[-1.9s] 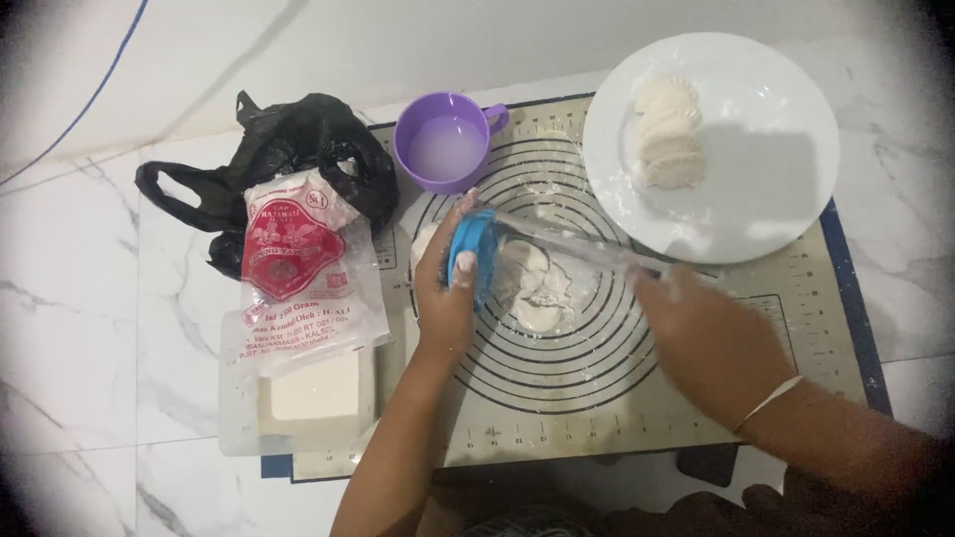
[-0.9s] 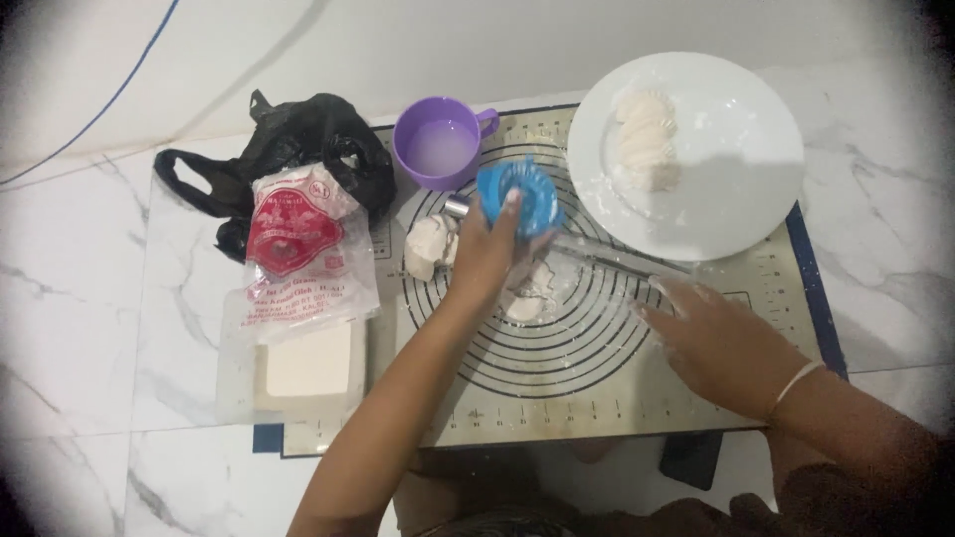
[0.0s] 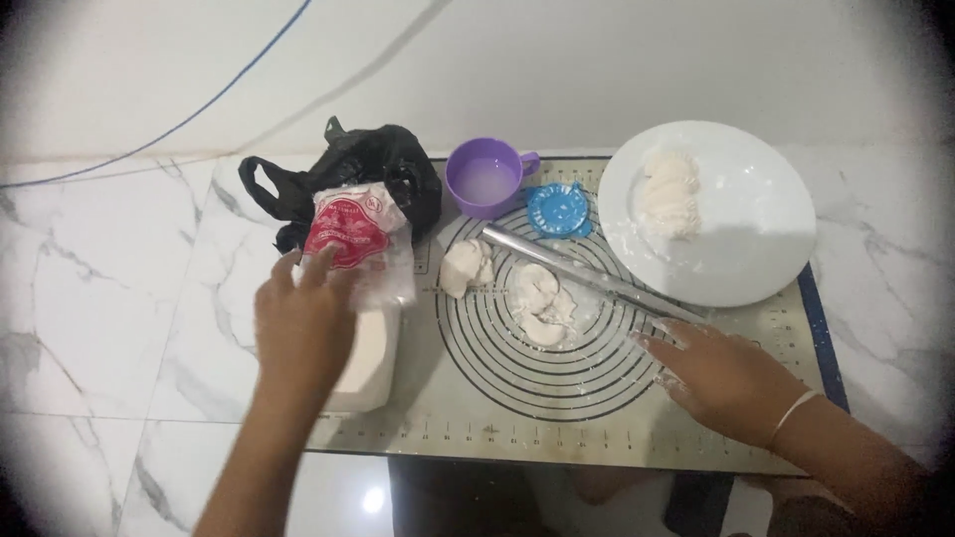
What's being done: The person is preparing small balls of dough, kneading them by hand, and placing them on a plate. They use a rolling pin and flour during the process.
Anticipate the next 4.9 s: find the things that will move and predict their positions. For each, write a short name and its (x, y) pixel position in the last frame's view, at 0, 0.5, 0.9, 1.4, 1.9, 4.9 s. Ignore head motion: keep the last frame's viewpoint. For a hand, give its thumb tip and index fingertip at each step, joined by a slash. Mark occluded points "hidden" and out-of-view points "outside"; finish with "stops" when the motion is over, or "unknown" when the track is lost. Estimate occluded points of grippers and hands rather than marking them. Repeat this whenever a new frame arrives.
clear flour bag with red label: (355, 242) (302, 183) (534, 154) (719, 169) (688, 194) (805, 169)
clear plastic knife: (639, 339) (669, 353) (692, 365) (727, 381) stops
left hand: (334, 300)/(352, 267) (189, 144)/(224, 50) (448, 102)/(521, 14) (651, 112)/(692, 55) (555, 140)/(550, 97) (821, 214)/(677, 146)
right hand: (667, 385)/(638, 339) (639, 370)/(617, 329) (560, 365)/(562, 274) (731, 222)/(727, 216) (732, 201)/(773, 184) (866, 234)/(840, 207)

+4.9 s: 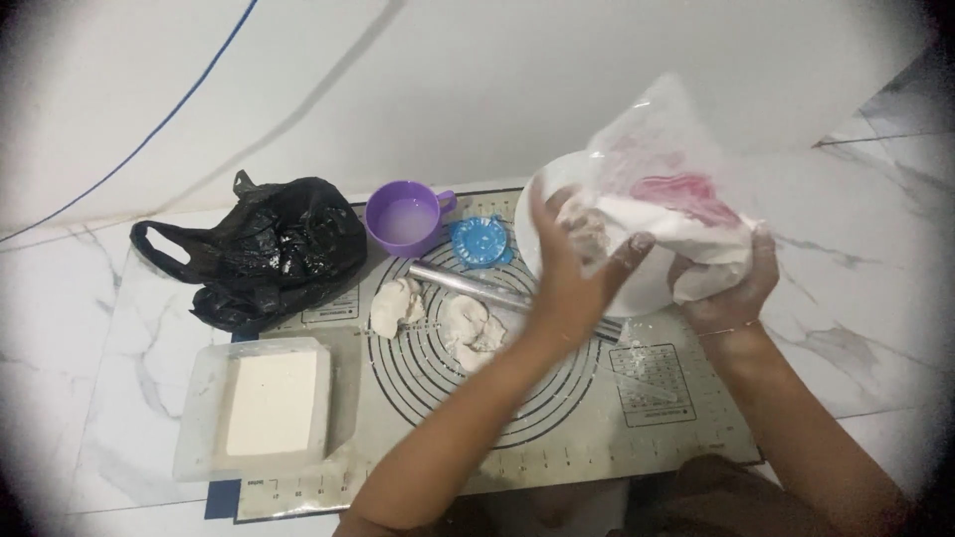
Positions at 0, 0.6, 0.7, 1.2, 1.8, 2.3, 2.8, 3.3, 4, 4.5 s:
clear flour bag with red label: (664, 191) (619, 150) (621, 142) (588, 153) (217, 176) (210, 197) (201, 200) stops
left hand: (646, 236)/(548, 182) (602, 205)/(573, 171) (605, 193)/(574, 158) (557, 144)/(521, 111) (171, 142)/(105, 91) (174, 212)/(144, 189) (153, 227)/(119, 212) (223, 361)/(173, 327) (453, 327)/(452, 311) (462, 339)/(468, 320)
right hand: (725, 240)/(703, 219) (649, 214)/(597, 201) (646, 208)/(590, 198) (625, 196)/(546, 205) (651, 247)/(656, 217) (645, 268)/(635, 262) (631, 239)/(641, 231) (475, 236)/(465, 229) (474, 224)/(468, 216) (483, 272)/(474, 251)

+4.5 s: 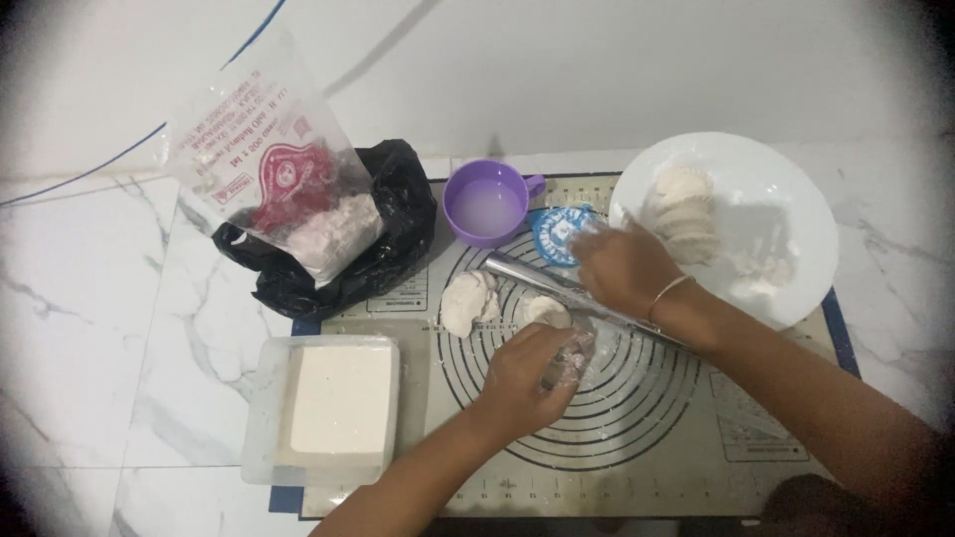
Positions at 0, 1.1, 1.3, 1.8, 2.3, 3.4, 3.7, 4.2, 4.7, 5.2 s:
large lump of white dough: (546, 316) (546, 316) (546, 316) (546, 316) (540, 334) hidden hidden (529, 336) (535, 364) hidden
left hand: (575, 361)/(584, 340) (566, 346)/(567, 328) (566, 348)/(568, 331) (473, 316)/(480, 284) (469, 324)/(479, 296) (485, 312)/(500, 307) (483, 310)/(494, 304) (474, 308)/(486, 299) (477, 305)/(491, 302) (485, 307)/(500, 304)
right hand: (578, 270)/(566, 244) (548, 265)/(543, 215) (549, 268)/(544, 216) (546, 358)/(533, 304) (526, 375)/(530, 309) (526, 352)/(531, 340) (525, 342)/(535, 347) (522, 347)/(524, 326) (522, 389)/(509, 332) (482, 376)/(497, 355)

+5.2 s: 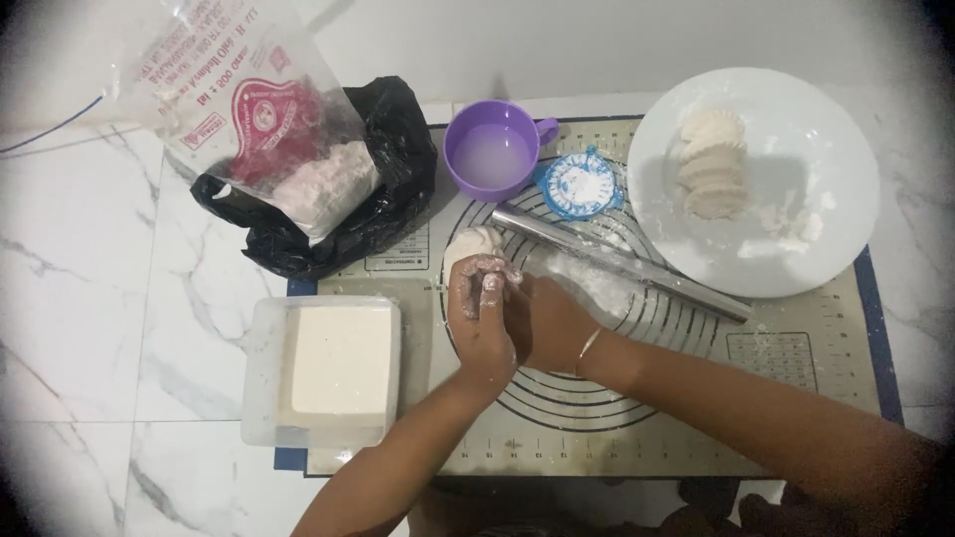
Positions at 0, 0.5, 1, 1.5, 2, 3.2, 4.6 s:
large lump of white dough: hidden hidden hidden (469, 275) (461, 269) (491, 250) (503, 283)
smaller lump of white dough: (472, 246) (472, 246) (472, 246) (454, 270) (452, 278) (467, 275) (432, 253)
left hand: (495, 274)/(511, 271) (484, 281)/(503, 278) (466, 280)/(483, 270) (395, 306)/(406, 255) (415, 305)/(423, 258) (477, 264)/(474, 244) (449, 252)/(403, 257)
right hand: (490, 342)/(505, 321) (484, 308)/(500, 307) (484, 308)/(506, 306) (475, 305)/(470, 245) (482, 289)/(472, 250) (473, 250)/(500, 243) (525, 292)/(517, 247)

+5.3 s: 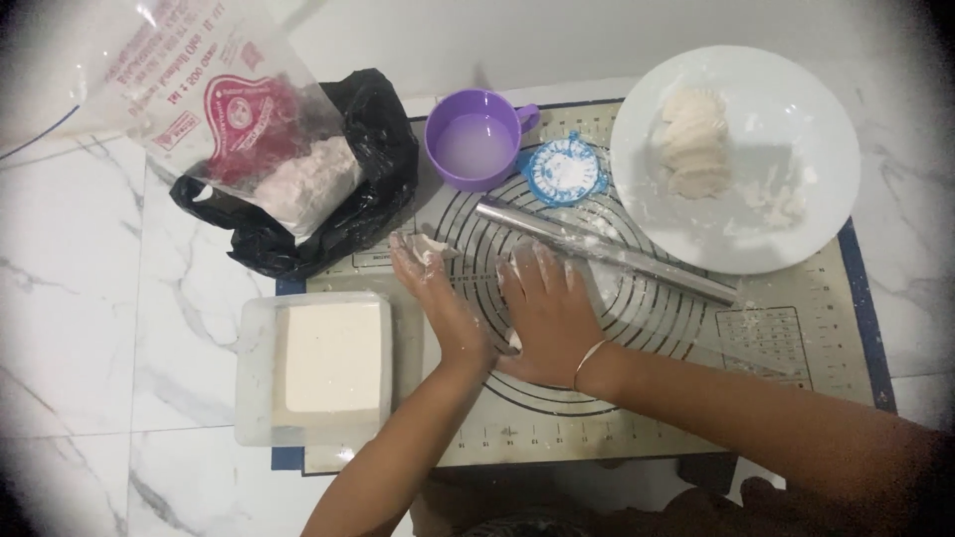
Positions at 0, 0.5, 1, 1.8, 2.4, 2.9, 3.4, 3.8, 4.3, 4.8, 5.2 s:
large lump of white dough: (518, 336) hidden hidden (524, 257) (541, 263) (557, 270) (503, 291) (490, 310) (490, 325) (486, 310) (503, 265)
left hand: (426, 245)/(390, 238) (422, 247)/(387, 233) (420, 251)/(388, 231) (392, 325)/(366, 260) (400, 327)/(383, 264) (450, 270)/(468, 231) (466, 242)/(510, 250) (445, 247)/(483, 283) (453, 263)/(491, 303) (447, 257)/(480, 289) (469, 244)/(486, 223)
right hand: (500, 352)/(503, 268) (514, 296)/(508, 279) (499, 283)/(505, 278) (495, 268)/(510, 250) (505, 341)/(500, 318) (526, 291)/(542, 258) (562, 281)/(559, 254) (544, 324)/(550, 272) (528, 334)/(535, 280) (519, 361)/(513, 348) (558, 347)/(563, 320)

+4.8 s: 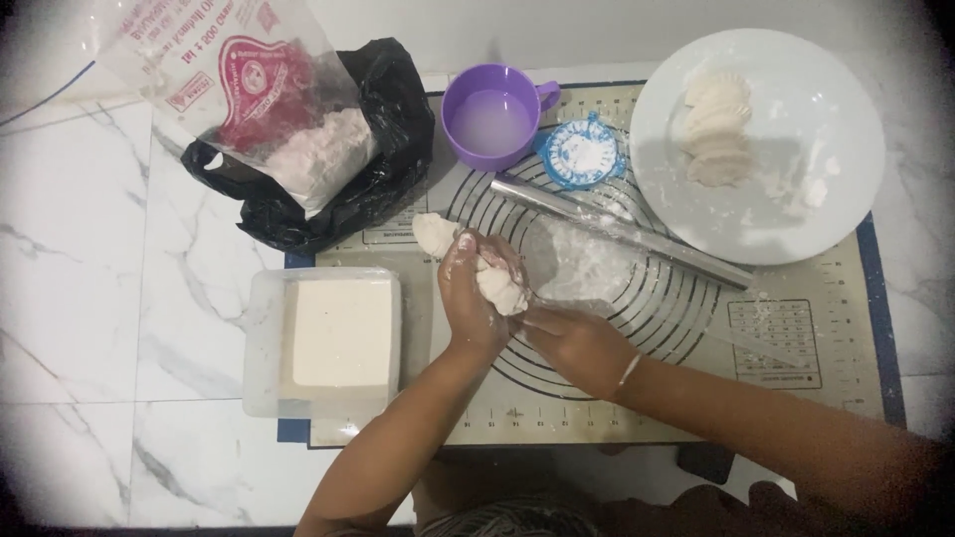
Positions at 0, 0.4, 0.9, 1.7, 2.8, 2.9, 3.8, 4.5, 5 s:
large lump of white dough: (501, 286) (520, 243) (546, 237) (557, 268) (680, 332) (690, 342) (766, 331) (763, 335) (756, 340)
left hand: (463, 231)/(497, 265) (486, 219)/(503, 199) (548, 236)/(531, 210) (544, 233)/(542, 254) (561, 282)/(546, 258) (572, 309)/(543, 261) (659, 414)/(631, 314) (644, 376)/(624, 277) (593, 318)/(532, 241)
right hand: (528, 342)/(522, 329) (569, 329)/(576, 302) (555, 276)/(576, 218) (551, 287)/(545, 248) (665, 343)/(659, 303) (688, 349)/(665, 311) (778, 339)/(732, 287) (773, 342)/(731, 288) (755, 342)/(714, 294)

